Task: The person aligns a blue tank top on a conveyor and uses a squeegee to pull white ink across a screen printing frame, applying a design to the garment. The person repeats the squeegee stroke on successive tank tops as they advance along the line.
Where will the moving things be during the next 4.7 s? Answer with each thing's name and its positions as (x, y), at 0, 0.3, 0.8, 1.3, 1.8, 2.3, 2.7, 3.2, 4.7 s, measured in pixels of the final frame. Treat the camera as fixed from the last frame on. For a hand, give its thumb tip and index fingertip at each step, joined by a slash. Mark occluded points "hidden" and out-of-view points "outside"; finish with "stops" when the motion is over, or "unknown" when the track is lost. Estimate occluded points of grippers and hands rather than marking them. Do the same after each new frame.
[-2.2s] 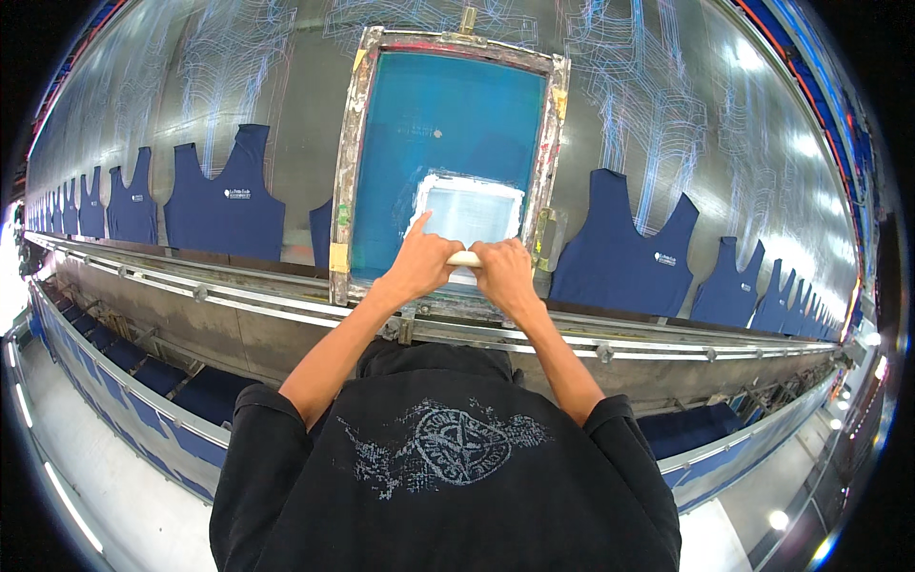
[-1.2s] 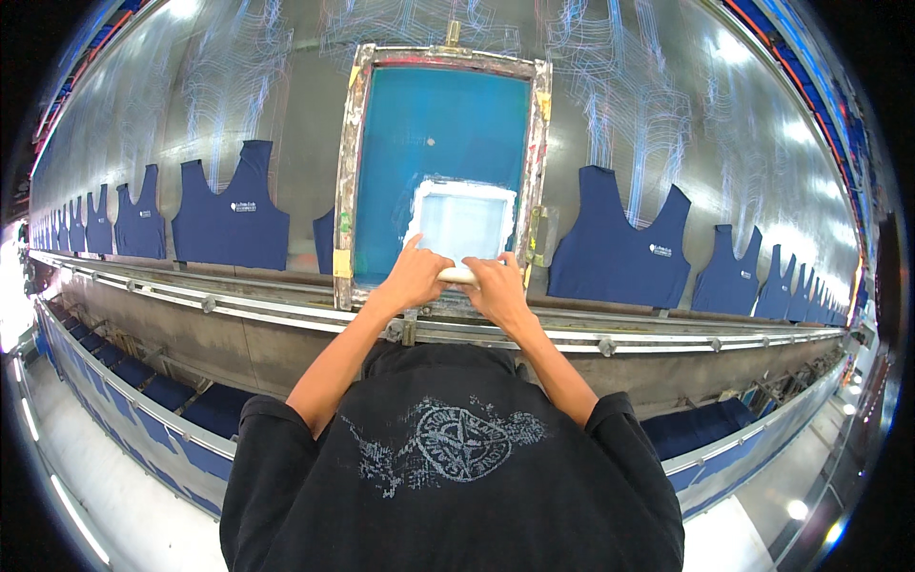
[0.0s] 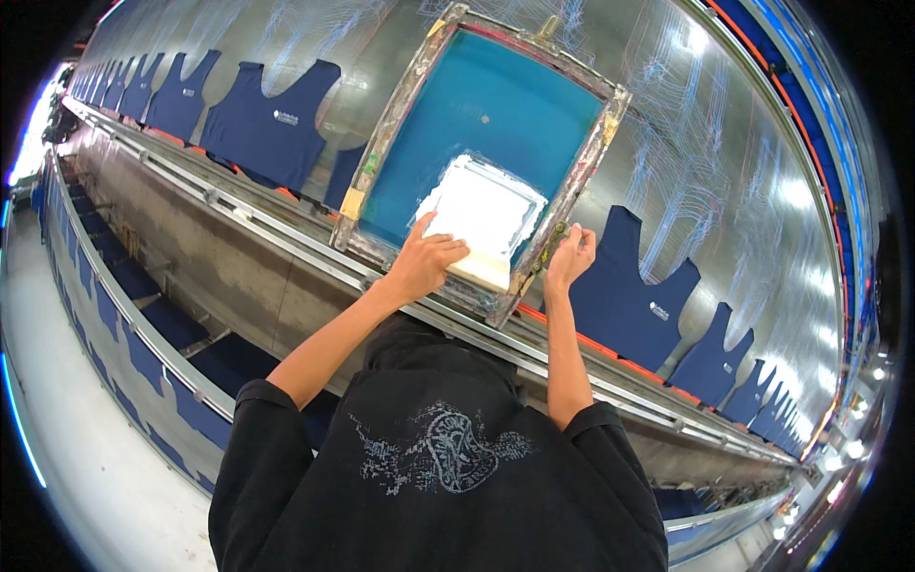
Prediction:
screen printing frame with blue mesh: (472, 162) (465, 156) (477, 156) (477, 156) (477, 156) (472, 160) (411, 125) (291, 95) (287, 85)
wooden-handled squeegee: (470, 263) (466, 251) (473, 222) (465, 230) (456, 240) (486, 203) (394, 229) (270, 168) (297, 95)
left hand: (442, 263)/(470, 250) (443, 246)/(462, 239) (464, 217)/(470, 216) (457, 222)/(465, 221) (447, 235)/(456, 233) (459, 202)/(480, 191) (367, 233)/(392, 218) (255, 169)/(269, 158) (285, 104)/(293, 101)
right hand: (580, 225)/(571, 237) (567, 218)/(567, 227) (484, 227)/(488, 222) (480, 235)/(479, 230) (469, 248)/(470, 242) (572, 217)/(565, 234) (525, 184)/(516, 200) (375, 122)/(369, 136) (298, 108)/(300, 103)

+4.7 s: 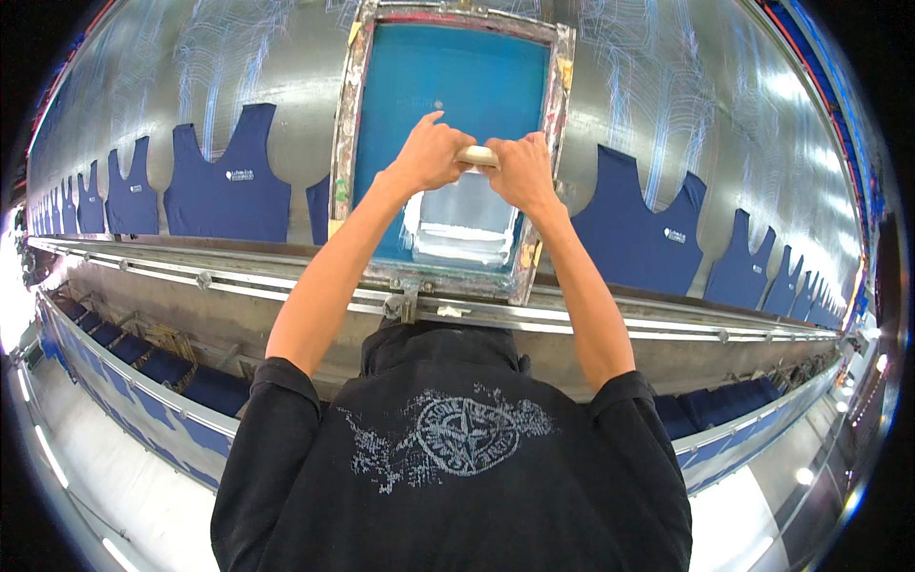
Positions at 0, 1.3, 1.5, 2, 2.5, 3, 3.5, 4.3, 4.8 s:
screen printing frame with blue mesh: (452, 143) (289, 140) (250, 145) (247, 140) (247, 140) (247, 140) (247, 140) (181, 150) (145, 162)
wooden-handled squeegee: (476, 156) (305, 233) (257, 229) (247, 154) (253, 170) (251, 163) (255, 198) (188, 222) (152, 219)
left hand: (462, 170)/(472, 164) (288, 242)/(301, 223) (243, 235)/(250, 219) (249, 167)/(256, 158) (241, 179)/(252, 167) (241, 173)/(246, 169) (242, 199)/(250, 191) (179, 234)/(183, 214) (147, 223)/(150, 212)
right hand: (489, 174)/(488, 168) (401, 144)/(401, 158) (340, 140)/(343, 152) (255, 137)/(265, 115) (263, 176)/(258, 171) (264, 172)/(258, 167) (256, 200)/(265, 176) (240, 144)/(241, 155) (190, 153)/(198, 157)

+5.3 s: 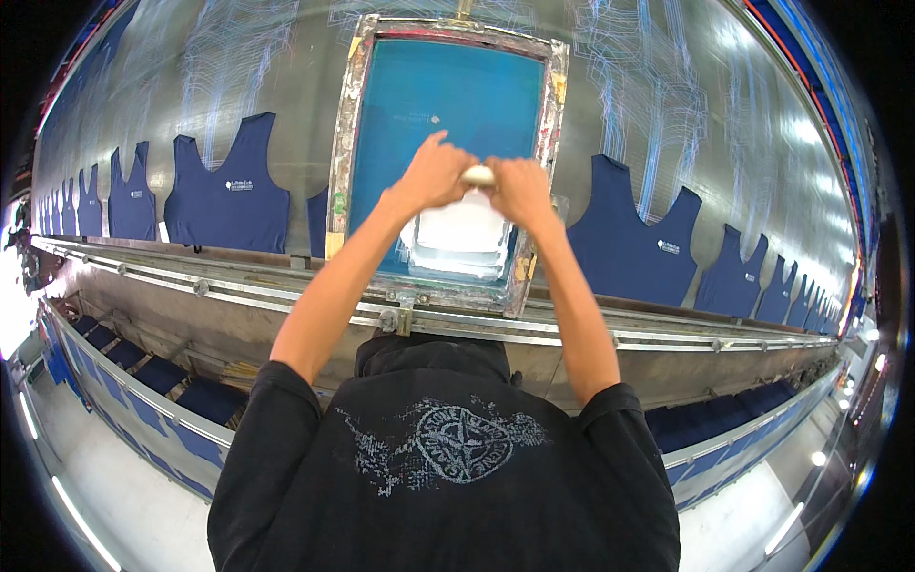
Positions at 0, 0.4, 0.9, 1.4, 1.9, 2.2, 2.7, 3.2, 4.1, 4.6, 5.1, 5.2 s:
screen printing frame with blue mesh: (448, 159) (448, 159) (448, 159) (448, 159) (425, 163) (269, 152) (233, 154) (236, 153) (236, 153) (236, 153) (174, 163) (153, 169)
wooden-handled squeegee: (479, 176) (474, 169) (470, 166) (475, 200) (448, 286) (299, 244) (254, 228) (249, 213) (248, 214) (252, 171) (188, 241) (164, 238)
left hand: (464, 188)/(470, 183) (458, 188)/(469, 176) (453, 183)/(466, 171) (450, 205)/(463, 193) (412, 292)/(433, 266) (282, 254)/(293, 235) (240, 233)/(251, 219) (242, 209)/(250, 201) (240, 217)/(248, 209) (235, 181)/(245, 170) (180, 250)/(184, 232) (157, 246)/(162, 231)
right hand: (485, 194)/(488, 184) (481, 187)/(484, 180) (476, 183)/(481, 177) (531, 215)/(549, 200) (562, 181)/(560, 201) (399, 156)/(398, 173) (321, 154)/(331, 161) (258, 210)/(259, 205) (257, 217)/(257, 212) (312, 154)/(317, 170) (233, 158)/(233, 173) (202, 164)/(203, 176)

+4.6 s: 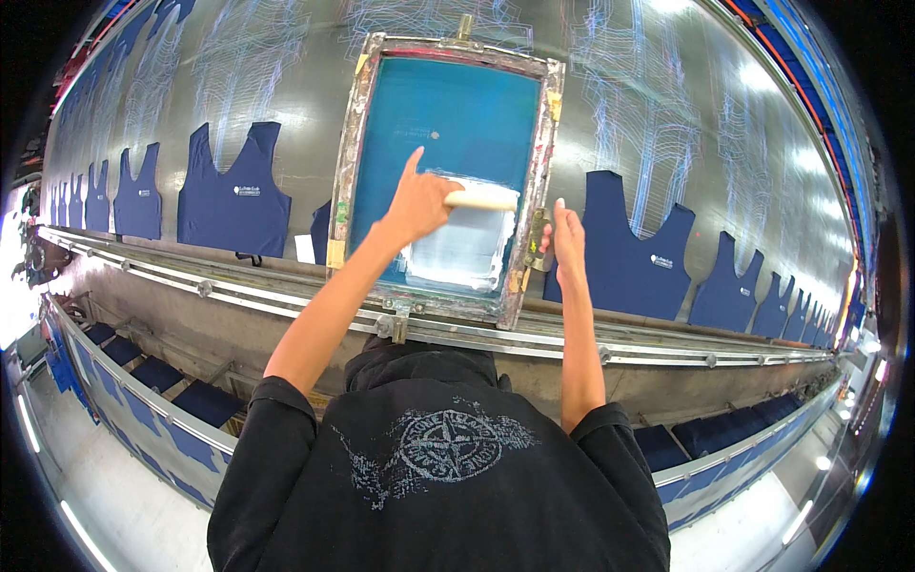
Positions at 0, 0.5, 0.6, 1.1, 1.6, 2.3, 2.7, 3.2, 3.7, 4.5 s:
screen printing frame with blue mesh: (445, 172) (339, 160) (283, 160) (250, 160) (244, 159) (244, 159) (244, 159) (237, 162) (169, 167) (145, 171)
wooden-handled squeegee: (472, 199) (355, 266) (296, 256) (253, 239) (251, 214) (252, 166) (247, 237) (240, 221) (171, 232) (148, 172)
left hand: (445, 206)/(458, 194) (332, 275)/(349, 255) (278, 265)/(292, 247) (241, 239)/(250, 229) (244, 218)/(246, 216) (242, 186)/(247, 184) (241, 245)/(248, 237) (226, 226)/(232, 210) (164, 239)/(168, 226) (150, 179)/(155, 171)
right hand: (559, 202)/(551, 215) (455, 179)/(453, 196) (385, 172)/(384, 187) (321, 168)/(331, 174) (256, 216)/(257, 212) (257, 188)/(258, 180) (248, 243)/(252, 226) (308, 158)/(311, 178) (219, 164)/(218, 178) (142, 177)/(148, 165)

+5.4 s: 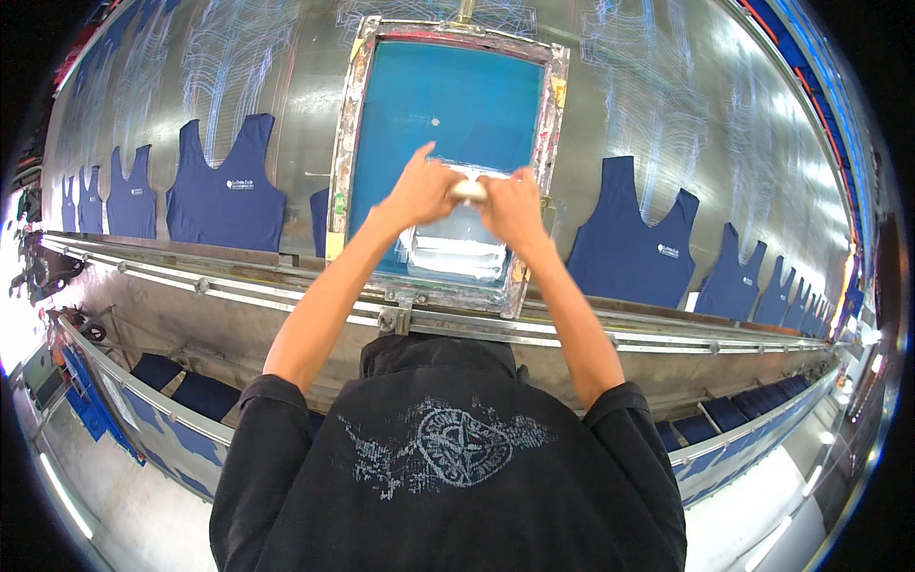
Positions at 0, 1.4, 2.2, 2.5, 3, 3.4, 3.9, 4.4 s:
screen printing frame with blue mesh: (448, 160) (293, 152) (244, 148) (244, 148) (244, 148) (244, 148) (256, 147) (184, 153)
wooden-handled squeegee: (469, 190) (311, 242) (248, 154) (254, 215) (252, 211) (253, 216) (256, 176) (184, 227)
left hand: (453, 194)/(458, 192) (290, 253)/(303, 231) (248, 164)/(257, 151) (244, 220)/(251, 214) (243, 206)/(250, 203) (247, 223)/(256, 212) (240, 188)/(251, 171) (174, 238)/(179, 218)
right hand: (476, 200)/(479, 193) (405, 161)/(407, 175) (243, 155)/(251, 133) (265, 215)/(265, 207) (260, 215)/(260, 206) (263, 220)/(261, 216) (322, 147)/(327, 169) (231, 152)/(232, 164)

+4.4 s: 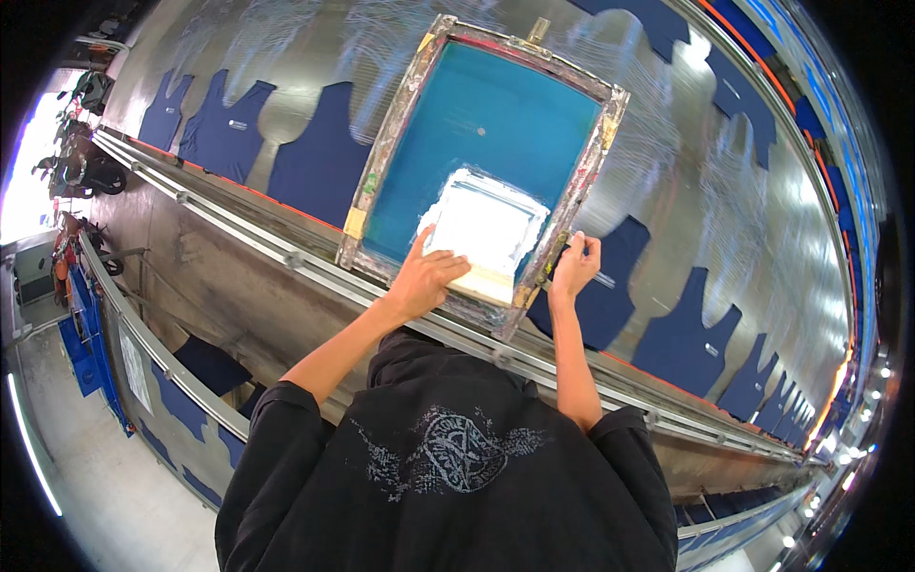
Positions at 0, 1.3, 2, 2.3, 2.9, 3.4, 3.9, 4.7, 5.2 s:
screen printing frame with blue mesh: (475, 173) (394, 143) (394, 143) (394, 143) (358, 131) (246, 107) (240, 99) stops
wooden-handled squeegee: (473, 279) (395, 164) (389, 193) (394, 195) (336, 229) (229, 169) (248, 106) (235, 153) (231, 167)
left hand: (439, 281)/(469, 264) (380, 167)/(390, 165) (376, 195)/(386, 193) (373, 196)/(383, 189) (313, 233)/(331, 212) (219, 170)/(228, 161) (247, 114)/(255, 109) (228, 153)/(232, 153) (224, 169)/(232, 165)
right hand: (582, 232)/(575, 244) (396, 178)/(404, 170) (394, 204)/(399, 198) (407, 196)/(436, 182) (458, 163)/(451, 181) (309, 119)/(306, 133) (241, 101)/(254, 91) (241, 156)/(242, 152) (233, 172)/(237, 164)

